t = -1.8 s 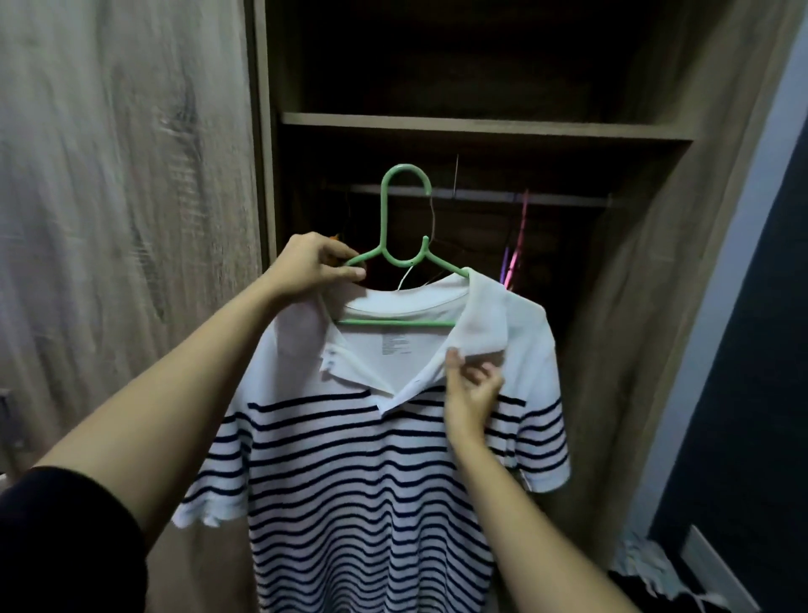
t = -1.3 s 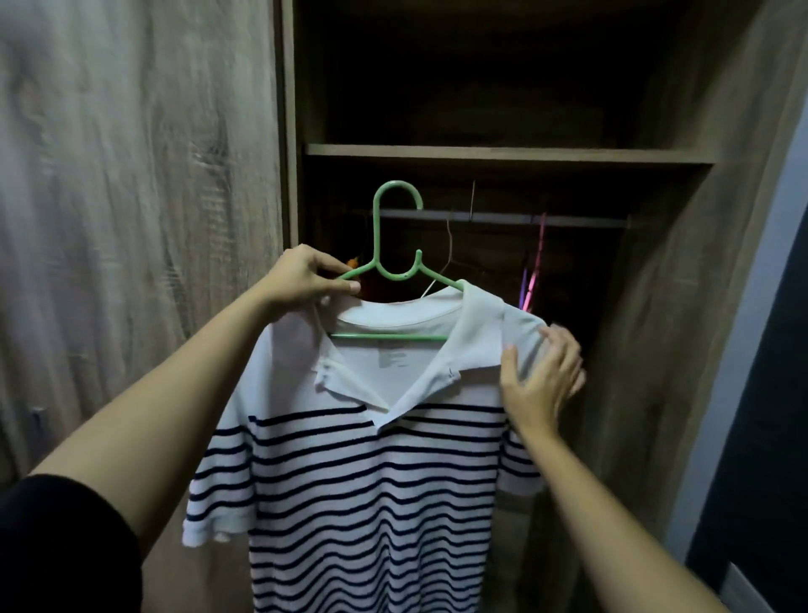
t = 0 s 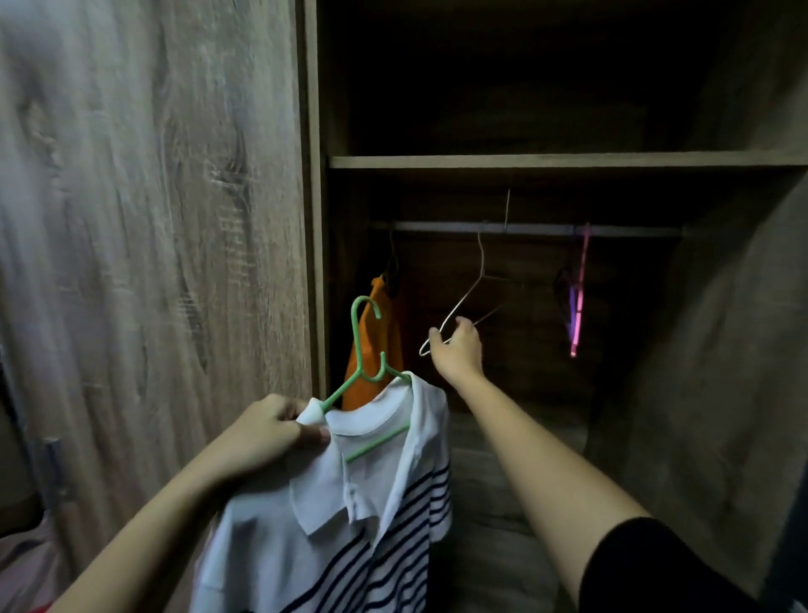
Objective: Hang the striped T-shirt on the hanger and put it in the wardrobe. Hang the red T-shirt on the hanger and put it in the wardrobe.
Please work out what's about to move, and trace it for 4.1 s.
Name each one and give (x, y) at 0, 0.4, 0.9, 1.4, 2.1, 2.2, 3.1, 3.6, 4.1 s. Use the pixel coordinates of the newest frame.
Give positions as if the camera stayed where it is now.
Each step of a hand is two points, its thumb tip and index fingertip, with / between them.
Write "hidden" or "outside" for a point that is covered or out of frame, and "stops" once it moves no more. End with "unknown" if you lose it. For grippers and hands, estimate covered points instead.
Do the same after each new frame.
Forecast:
white polo shirt with black stripes: (341, 518) (358, 463) (414, 402) (446, 394) (443, 426) (443, 426) outside stops
green plastic hanger: (370, 375) (395, 333) (442, 270) (453, 254) (443, 269) (443, 269) (445, 264) hidden hidden
white wire hanger: (475, 293) (483, 284) (501, 286) (513, 285) (512, 288) (517, 287) (509, 268) stops
left hand: (329, 432)/(325, 443) (369, 380)/(361, 386) (427, 288)/(422, 306) (450, 293)/(453, 296) (448, 308)/(431, 296) (445, 310)/(427, 296) (367, 327)/(358, 314) outside outside
right hand: (435, 328)/(459, 317) (440, 321)/(468, 297) (488, 317)/(502, 291) (504, 324)/(514, 295) (519, 318)/(519, 311) (523, 318)/(519, 314) (459, 293)/(471, 293) (87, 554)/(112, 547) outside

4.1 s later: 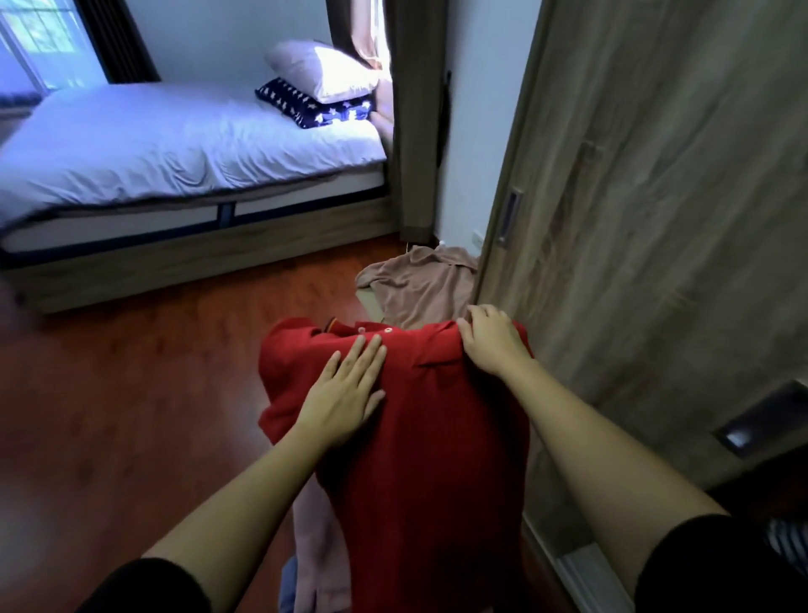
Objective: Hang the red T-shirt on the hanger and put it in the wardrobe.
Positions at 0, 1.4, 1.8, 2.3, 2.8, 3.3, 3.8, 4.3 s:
red polo shirt: (423, 461) (410, 440) (412, 444) (411, 460) (423, 482) (565, 562) outside hidden
left hand: (381, 389)/(376, 349) (377, 299)/(346, 314) (357, 317)/(352, 329) (372, 324)/(340, 313) (314, 295)/(308, 295) (430, 155)/(401, 143) unknown
right hand: (459, 317)/(473, 311) (459, 327)/(456, 289) (463, 318)/(472, 290) (475, 317)/(477, 311) (521, 285)/(511, 281) outside/(785, 164) unknown

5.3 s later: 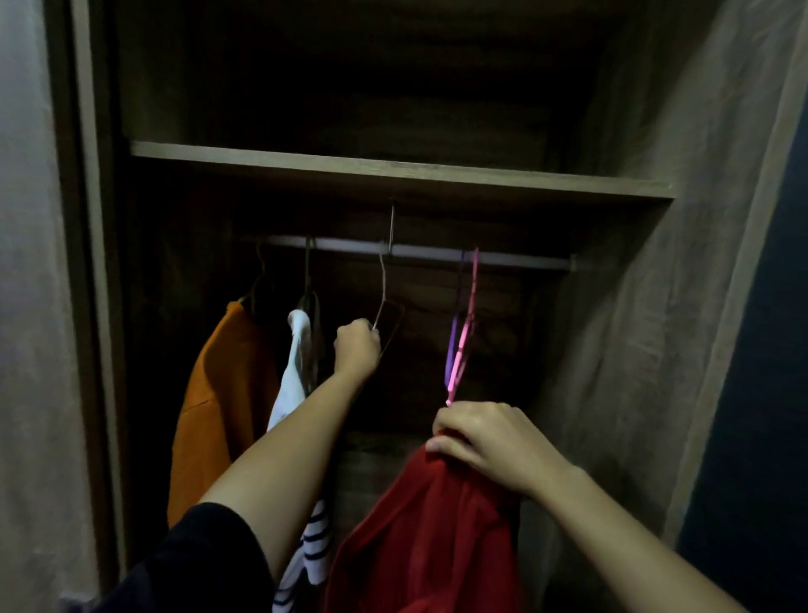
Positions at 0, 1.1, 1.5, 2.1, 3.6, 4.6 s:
white wire hanger: (381, 316) (222, 462) outside outside (340, 508) (261, 464)
red polo shirt: (436, 537) outside outside outside outside outside
left hand: (370, 328)/(369, 333) (169, 462)/(191, 454) outside outside/(122, 598) outside (118, 528)/(138, 474)
right hand: (430, 446)/(432, 434) (375, 475)/(343, 476) (375, 510)/(333, 470) (239, 514)/(189, 456) (375, 516)/(398, 494) (296, 469)/(322, 458)

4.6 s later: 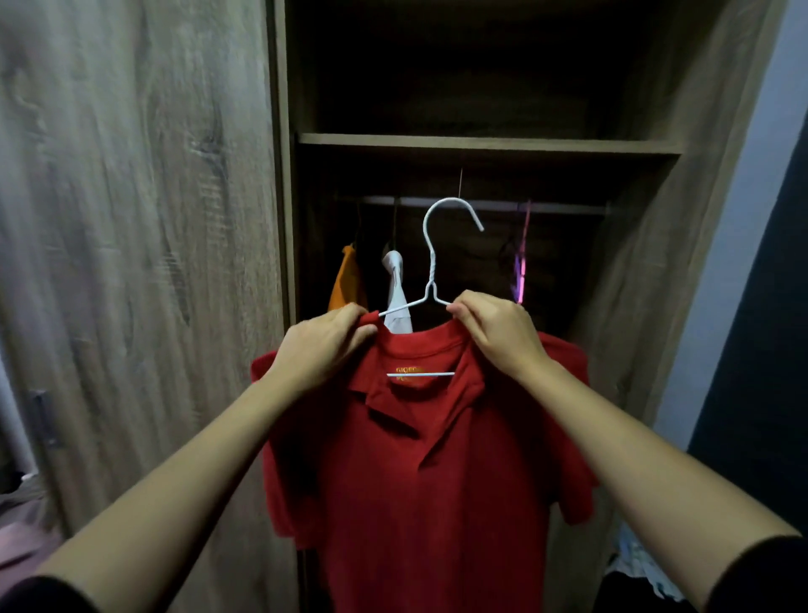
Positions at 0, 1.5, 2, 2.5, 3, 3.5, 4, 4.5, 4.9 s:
white polo shirt with black stripes: (396, 297) (396, 297) (396, 297) (396, 297) (396, 297) (396, 297) (396, 297) (396, 297) (400, 366)
white wire hanger: (427, 310) (373, 294) (368, 288) (404, 283) (416, 274) (413, 290) (429, 303) (452, 295) (442, 268)
red polo shirt: (427, 468) (364, 454) (350, 454) (388, 469) (402, 463) (397, 478) (386, 483) (440, 452) (460, 377)
left hand: (374, 328)/(358, 320) (312, 305)/(306, 306) (307, 295)/(302, 297) (282, 344)/(261, 343) (261, 374)/(258, 370) (294, 336)/(299, 342) (329, 393)/(353, 368) (430, 347)/(421, 330) (414, 281)/(387, 264)
right hand: (452, 304)/(453, 312) (466, 333)/(475, 335) (470, 326)/(469, 307) (403, 267)/(403, 291) (414, 259)/(415, 279) (414, 277)/(413, 294) (432, 285)/(426, 301) (449, 297)/(435, 311) (442, 270)/(434, 276)

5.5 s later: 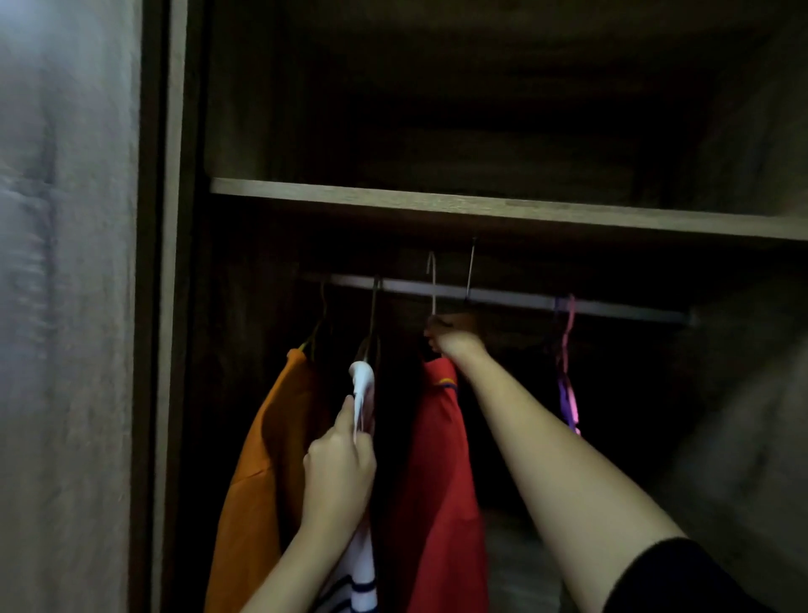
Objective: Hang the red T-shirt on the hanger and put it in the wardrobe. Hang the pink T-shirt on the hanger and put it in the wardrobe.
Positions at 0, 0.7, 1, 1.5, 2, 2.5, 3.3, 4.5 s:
white polo shirt with black stripes: (353, 550) (361, 561) outside stops
white wire hanger: (434, 316) (430, 359) stops
red polo shirt: (436, 499) (439, 537) outside stops
left hand: (358, 430)/(352, 388) (391, 424)/(373, 386) (247, 480)/(241, 436) unknown
right hand: (430, 325)/(422, 339) (430, 363)/(438, 370) (377, 374)/(371, 379) outside outside unknown

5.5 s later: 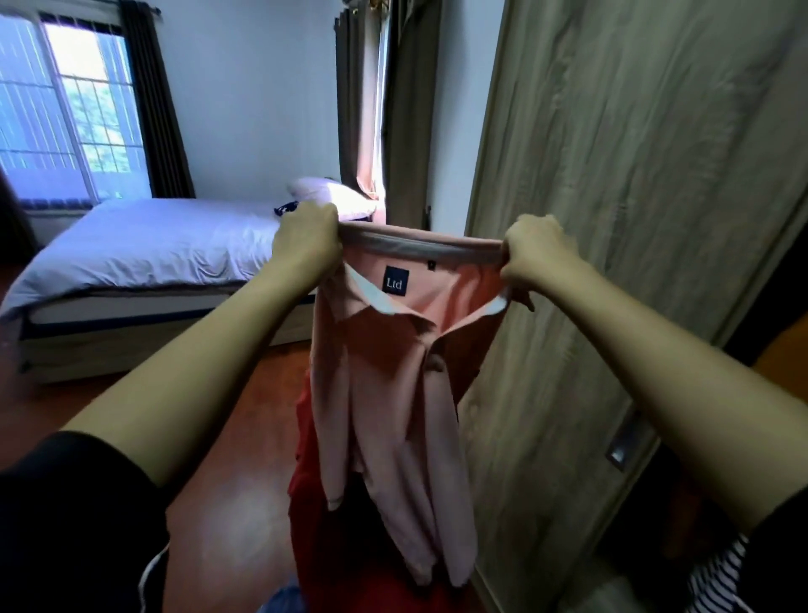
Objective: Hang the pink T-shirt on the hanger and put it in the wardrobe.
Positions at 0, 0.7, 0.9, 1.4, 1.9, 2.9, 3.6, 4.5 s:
pink polo shirt: (401, 386) (496, 392) (567, 412) (799, 493) outside outside outside outside
purple plastic hanger: hidden hidden hidden outside outside outside outside (791, 418)
left hand: (326, 229)/(324, 221) (441, 215)/(441, 212) (518, 237)/(515, 233) outside/(734, 291) outside outside outside (707, 392)/(734, 422)
right hand: (510, 278)/(512, 265) (636, 281)/(613, 269) (749, 289)/(733, 286) outside outside outside outside outside

